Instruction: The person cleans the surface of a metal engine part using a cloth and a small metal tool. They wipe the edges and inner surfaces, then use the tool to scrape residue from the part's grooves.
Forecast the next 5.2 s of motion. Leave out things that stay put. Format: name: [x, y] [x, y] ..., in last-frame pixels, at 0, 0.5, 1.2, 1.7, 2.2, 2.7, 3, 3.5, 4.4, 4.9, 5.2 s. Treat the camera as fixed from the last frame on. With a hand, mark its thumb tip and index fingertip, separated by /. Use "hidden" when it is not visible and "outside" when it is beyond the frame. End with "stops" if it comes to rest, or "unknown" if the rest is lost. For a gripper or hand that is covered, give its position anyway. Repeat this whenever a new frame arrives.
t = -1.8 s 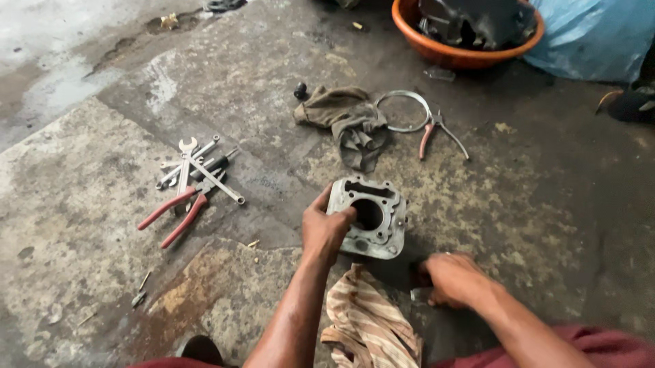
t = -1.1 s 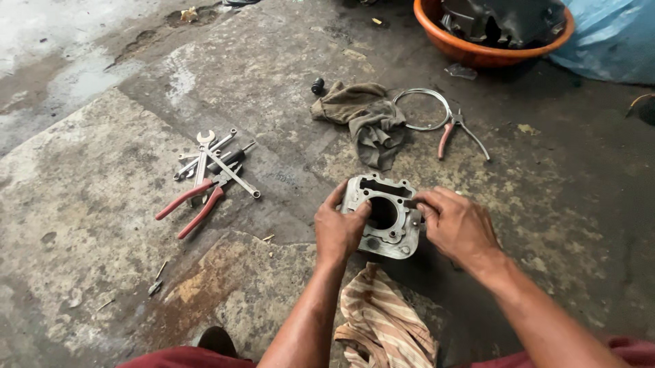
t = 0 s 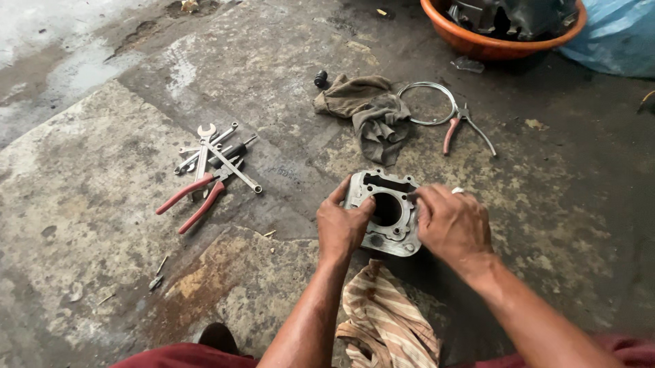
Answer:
small flat metal scraper blade: [428, 194] [430, 205] [428, 216] [429, 217] [429, 222] [432, 220] [441, 212] [440, 206] [428, 198] [424, 199] [439, 209]
left hand: [371, 199]/[350, 176] [373, 198]/[351, 176] [370, 197]/[348, 177] [373, 197]/[347, 176] [374, 196]/[351, 174] [374, 200]/[352, 178] [374, 194]/[350, 167] [415, 260]/[399, 221] [415, 256]/[400, 218] stops
right hand: [422, 199]/[420, 195] [421, 218]/[413, 214] [414, 227]/[412, 218] [416, 225]/[413, 219] [420, 224]/[415, 221] [419, 229]/[415, 225] [435, 213]/[432, 204] [423, 208]/[431, 208] [419, 206]/[425, 208] [416, 212]/[421, 213] [437, 216]/[437, 194]

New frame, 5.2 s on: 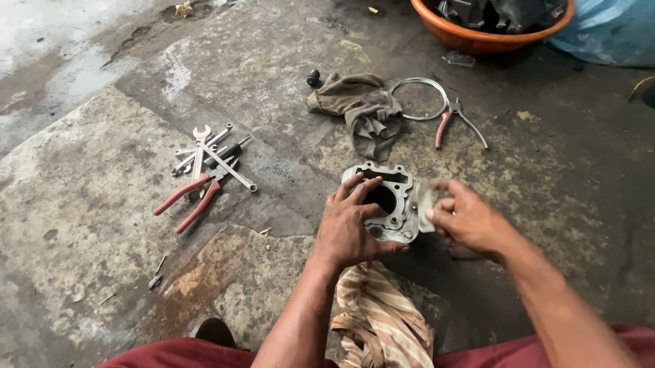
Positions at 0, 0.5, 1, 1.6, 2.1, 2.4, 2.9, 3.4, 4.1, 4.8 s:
small flat metal scraper blade: [428, 204] [422, 195] [414, 199] [409, 196] [411, 194] [407, 195] [408, 194] [407, 195] [414, 198] [410, 206]
left hand: [399, 249]/[386, 215] [398, 248]/[385, 216] [400, 249]/[384, 215] [401, 252]/[388, 204] [400, 252]/[390, 205] [399, 253]/[389, 208] [398, 254]/[388, 211] [400, 255]/[388, 206] [400, 251]/[387, 191] [396, 249]/[383, 198]
right hand: [426, 212]/[425, 190] [427, 186]/[418, 187] [401, 208]/[410, 190] [402, 196]/[413, 182] [404, 196]/[416, 184] [397, 198]/[409, 185] [396, 200]/[409, 184] [396, 198]/[409, 180] [405, 205]/[413, 184] [404, 211]/[413, 187]

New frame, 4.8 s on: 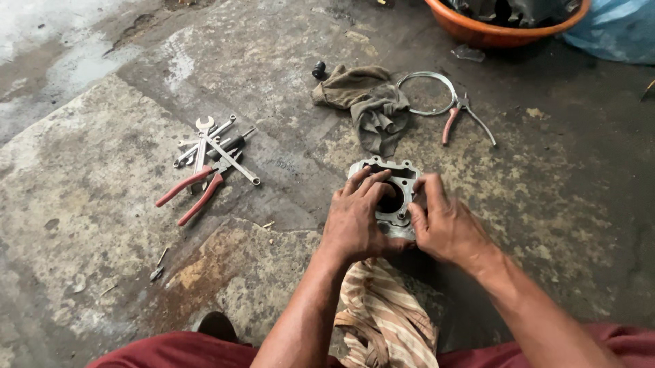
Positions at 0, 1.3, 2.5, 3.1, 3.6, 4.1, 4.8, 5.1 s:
small flat metal scraper blade: [420, 199] [443, 197] [433, 220] [427, 226] [426, 215] [426, 206] [432, 205] [434, 212]
left hand: [404, 243]/[392, 191] [408, 249]/[393, 183] [378, 201]/[330, 163] [362, 204]/[348, 162] [361, 201]/[345, 160] [361, 201]/[348, 159] stops
right hand: [413, 204]/[424, 181] [429, 198]/[444, 184] [438, 226]/[439, 214] [430, 229]/[433, 219] [422, 217]/[426, 206] [430, 210]/[425, 199] [432, 200]/[432, 198] [424, 205]/[428, 203]

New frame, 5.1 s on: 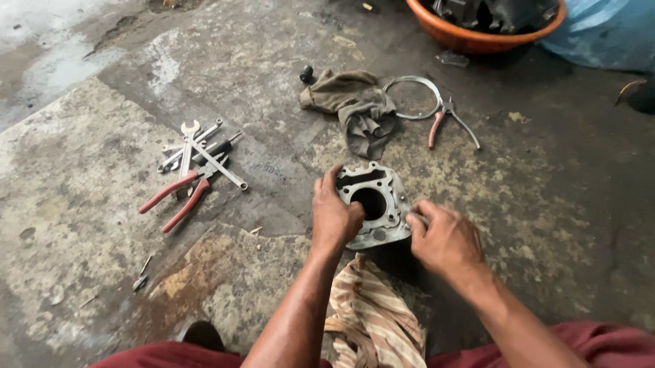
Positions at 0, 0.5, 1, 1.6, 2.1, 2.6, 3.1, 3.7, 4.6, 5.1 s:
beige and brown striped cloth: [372, 315] [372, 315] [372, 315] [372, 315] [409, 285] [384, 315] [396, 293] [392, 303] [396, 300] [400, 300]
right hand: [410, 211]/[413, 209] [409, 212]/[414, 211] [406, 219]/[409, 215] [406, 301]/[412, 284] [432, 195]/[437, 184] [396, 286]/[392, 284] [391, 238]/[399, 223] [388, 246]/[398, 223] [401, 223]/[402, 218] [396, 220]/[395, 204]

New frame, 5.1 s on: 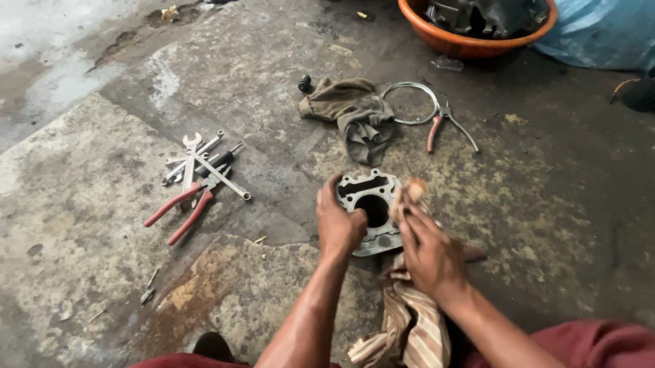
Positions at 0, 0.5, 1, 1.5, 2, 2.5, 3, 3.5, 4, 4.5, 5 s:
beige and brown striped cloth: [409, 305] [406, 306] [389, 318] stops
left hand: [353, 214]/[338, 175] [352, 212]/[324, 182] [355, 210]/[345, 174] [412, 263]/[402, 183] [392, 263]/[392, 186] stops
right hand: [402, 226]/[400, 210] [400, 246]/[399, 232] [443, 308]/[428, 292] [417, 200]/[416, 196] [414, 207]/[419, 204] [417, 208]/[419, 207] [415, 214]/[423, 214] [411, 206]/[420, 214] [408, 207]/[414, 209] [410, 204]/[418, 212] [412, 200]/[419, 203]

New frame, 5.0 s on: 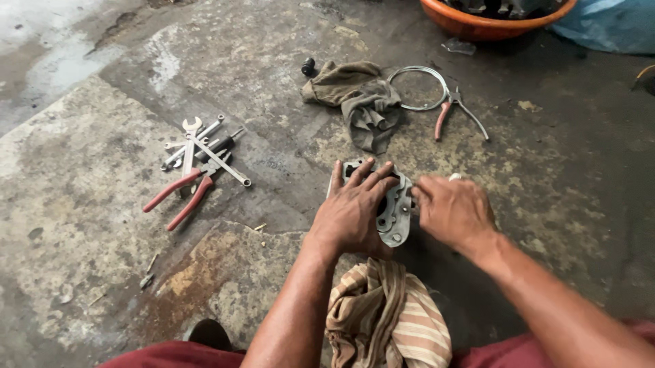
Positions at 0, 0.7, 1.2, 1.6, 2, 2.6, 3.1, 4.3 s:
small flat metal scraper blade: [427, 188] [421, 193] [419, 189] [415, 193] [415, 194] [417, 200] [423, 199] [431, 223]
left hand: [389, 258]/[394, 177] [387, 259]/[392, 179] [388, 260]/[393, 179] [383, 264]/[395, 181] [386, 263]/[394, 180] [386, 262]/[395, 180] [385, 260]/[395, 179] [399, 247]/[389, 172]
right hand: [414, 192]/[421, 195] [411, 193]/[416, 192] [412, 201]/[411, 195] [407, 204]/[410, 199] [407, 202]/[408, 202] [406, 201]/[416, 201] [413, 194]/[427, 200] [419, 226]/[424, 224]

